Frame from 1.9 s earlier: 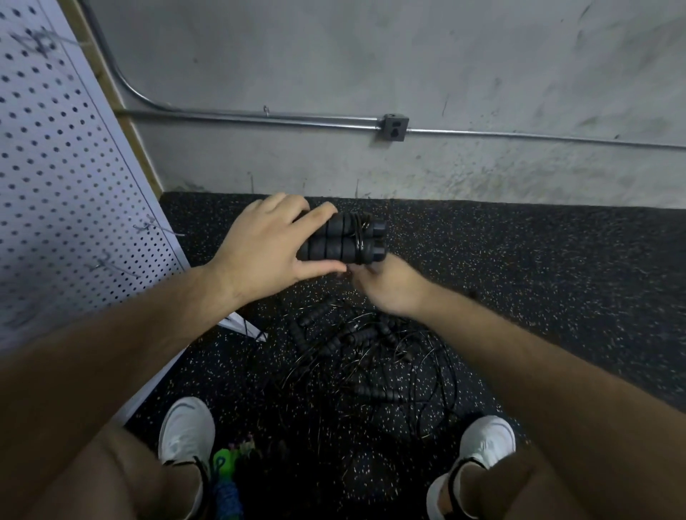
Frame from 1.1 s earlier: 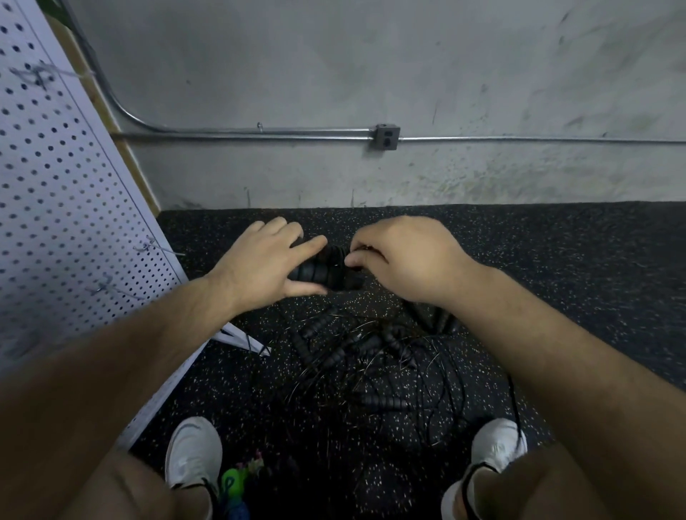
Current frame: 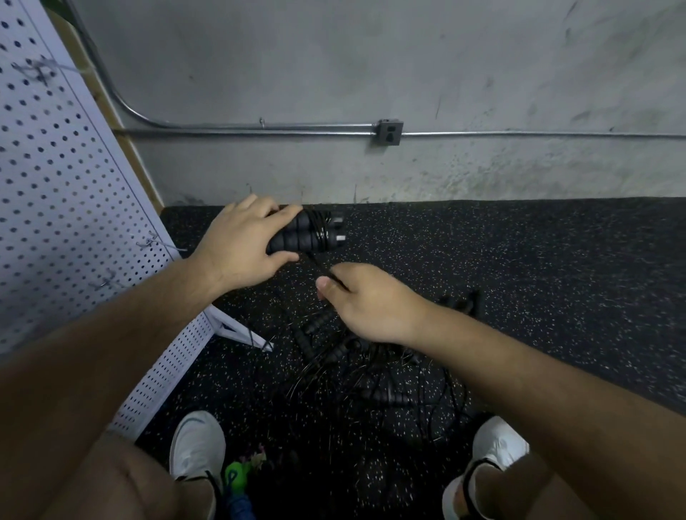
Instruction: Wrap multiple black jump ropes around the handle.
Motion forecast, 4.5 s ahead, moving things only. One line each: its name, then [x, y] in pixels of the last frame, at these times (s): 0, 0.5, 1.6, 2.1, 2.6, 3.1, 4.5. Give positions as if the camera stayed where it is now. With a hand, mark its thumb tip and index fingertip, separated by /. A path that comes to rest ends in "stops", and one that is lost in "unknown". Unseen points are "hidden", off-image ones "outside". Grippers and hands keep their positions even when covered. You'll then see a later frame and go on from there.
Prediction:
black jump rope with foam handles: [307, 232] [350, 291] [316, 263] [377, 292] [319, 224] [335, 276] [318, 266]
left hand: [293, 259]/[293, 208] [332, 312]/[345, 259] [298, 282]/[312, 233] [360, 320]/[365, 262] [303, 252]/[294, 211] [310, 286]/[320, 259] [309, 273]/[317, 255]
right hand: [319, 273]/[330, 296] [365, 228]/[372, 226] [343, 252]/[358, 268] [381, 231]/[384, 240] [311, 294]/[325, 319] [356, 242]/[358, 245] [320, 254]/[335, 256]

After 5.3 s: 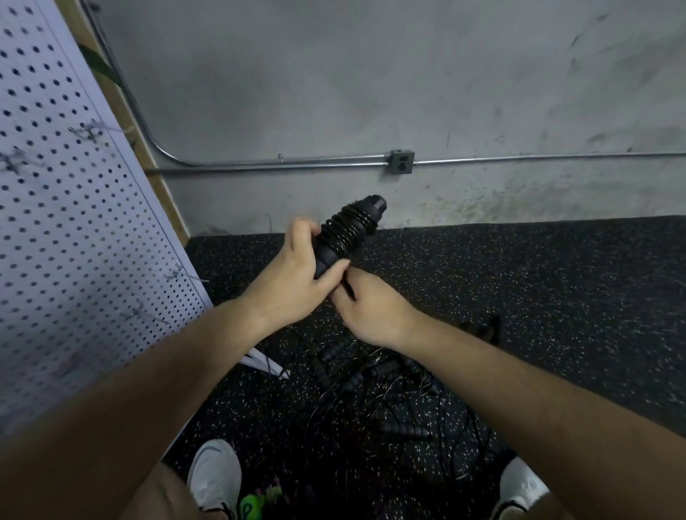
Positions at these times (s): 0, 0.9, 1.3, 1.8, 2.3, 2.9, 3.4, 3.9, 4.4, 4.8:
black jump rope with foam handles: [345, 233] [326, 220] [334, 224] [338, 222] [343, 220] [339, 229] [342, 244] [350, 223] [344, 271] [370, 293]
left hand: [344, 265]/[317, 232] [327, 228]/[333, 202] [330, 256]/[337, 213] [338, 263]/[338, 214] [345, 256]/[345, 205] [335, 273]/[345, 215] [337, 269]/[350, 220] [339, 257]/[327, 208] [344, 257]/[354, 247] [348, 282]/[360, 270]
right hand: [337, 285]/[335, 295] [342, 257]/[336, 244] [367, 238]/[360, 208] [380, 253]/[368, 240] [380, 252]/[371, 241] [366, 260]/[357, 252] [361, 263]/[350, 256] [353, 258]/[346, 229] [361, 249]/[362, 249] [383, 232]/[380, 236]

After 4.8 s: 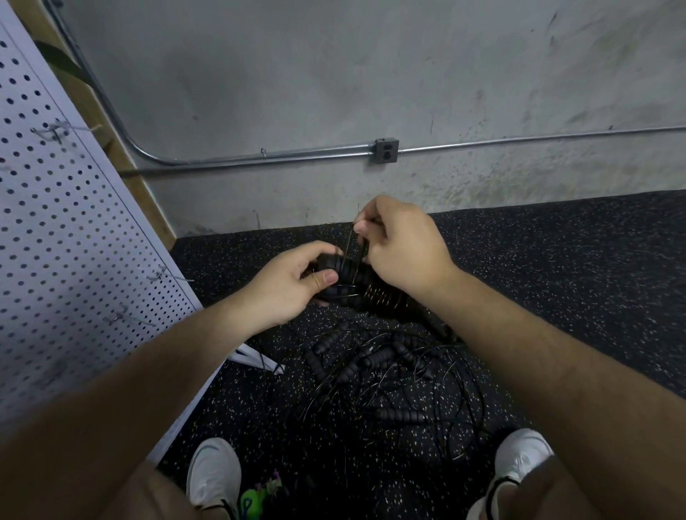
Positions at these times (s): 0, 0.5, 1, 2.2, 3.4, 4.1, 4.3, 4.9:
black jump rope with foam handles: [354, 283] [304, 295] [271, 377] [336, 474] hidden hidden hidden hidden
left hand: [332, 274]/[343, 260] [276, 280]/[283, 266] [264, 355]/[272, 342] [330, 473]/[331, 472] [365, 436]/[370, 427] [354, 487]/[350, 480] [356, 505]/[351, 504] [358, 509]/[353, 502]
right hand: [363, 221]/[360, 225] [299, 318]/[293, 263] [252, 407]/[276, 354] [334, 485]/[338, 474] [376, 446]/[374, 424] [370, 429]/[371, 417] [368, 482]/[370, 463] outside

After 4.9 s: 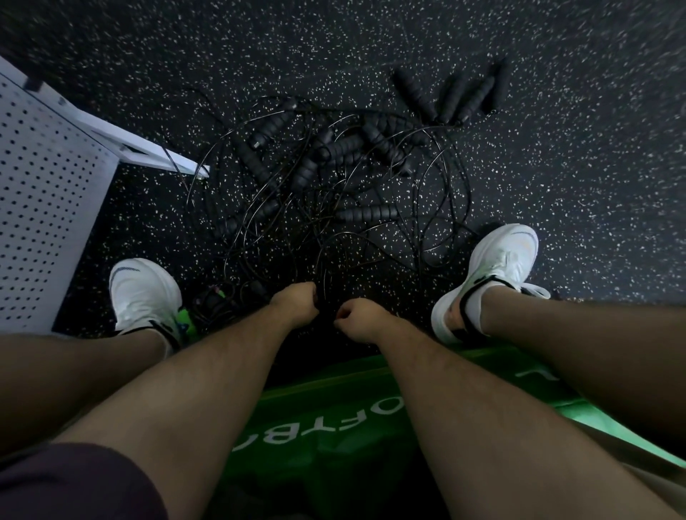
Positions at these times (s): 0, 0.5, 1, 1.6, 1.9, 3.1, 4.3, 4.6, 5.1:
black jump rope with foam handles: hidden hidden [317, 274] [288, 208] [302, 193] hidden hidden hidden hidden
left hand: [319, 311]/[313, 305] [321, 312]/[314, 308] [324, 251]/[322, 256] [278, 216]/[290, 197] [293, 239]/[306, 248] unknown
right hand: [336, 322]/[336, 322] [339, 317]/[339, 320] [302, 297]/[305, 296] [302, 154]/[298, 186] [316, 68]/[314, 116] unknown

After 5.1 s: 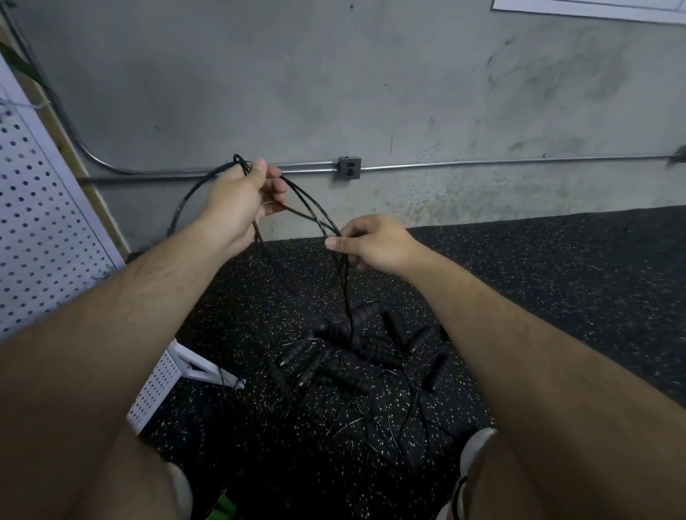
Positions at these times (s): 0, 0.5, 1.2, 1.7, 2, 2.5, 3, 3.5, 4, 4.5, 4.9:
black jump rope with foam handles: [316, 220] [308, 225] [326, 222] [319, 212] [329, 206] [305, 226] [286, 234] [314, 241] [306, 244] [280, 252] [287, 263]
left hand: [260, 164]/[278, 175] [289, 171]/[309, 185] [290, 190]/[300, 206] [221, 132]/[240, 159] [261, 198]/[262, 212] [305, 221]/[312, 233] [259, 174]/[274, 183] [294, 227]/[307, 234] [301, 188]/[314, 197] [257, 176]/[276, 181] [276, 197]/[294, 199]
right hand: [327, 238]/[339, 248] [329, 242]/[326, 249] [328, 236]/[327, 248] [321, 260]/[316, 263] [332, 230]/[328, 246] [331, 192]/[316, 203] [298, 278]/[308, 283] [313, 209]/[315, 226] [306, 291]/[302, 282] [286, 266]/[291, 268] [282, 258]/[295, 267]

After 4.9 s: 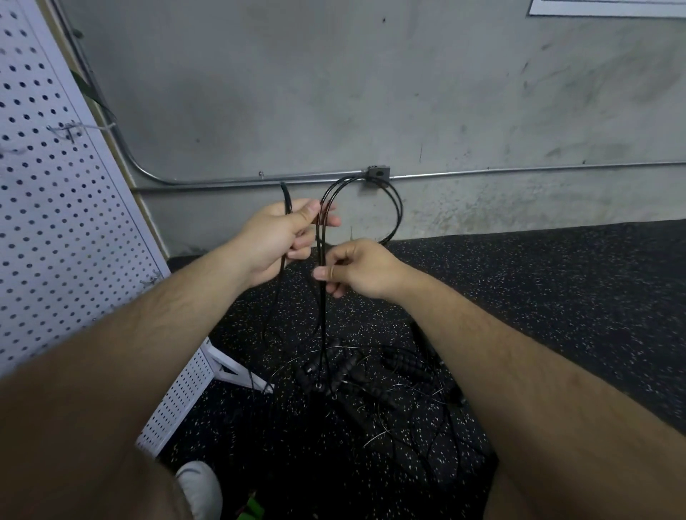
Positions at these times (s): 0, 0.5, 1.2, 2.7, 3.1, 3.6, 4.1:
black jump rope with foam handles: [323, 273] [344, 292] [323, 301] [331, 258] [325, 262] [320, 251] [346, 245]
left hand: [313, 209]/[330, 211] [342, 267]/[349, 272] [306, 194]/[319, 197] [322, 222]/[326, 223] [320, 221]/[324, 225] [326, 206]/[325, 218] [306, 250]/[263, 237]
right hand: [317, 268]/[330, 277] [346, 197]/[351, 213] [319, 283]/[327, 290] [333, 239]/[331, 235] [327, 240]/[327, 224] [304, 276]/[333, 212] [345, 280]/[339, 235]

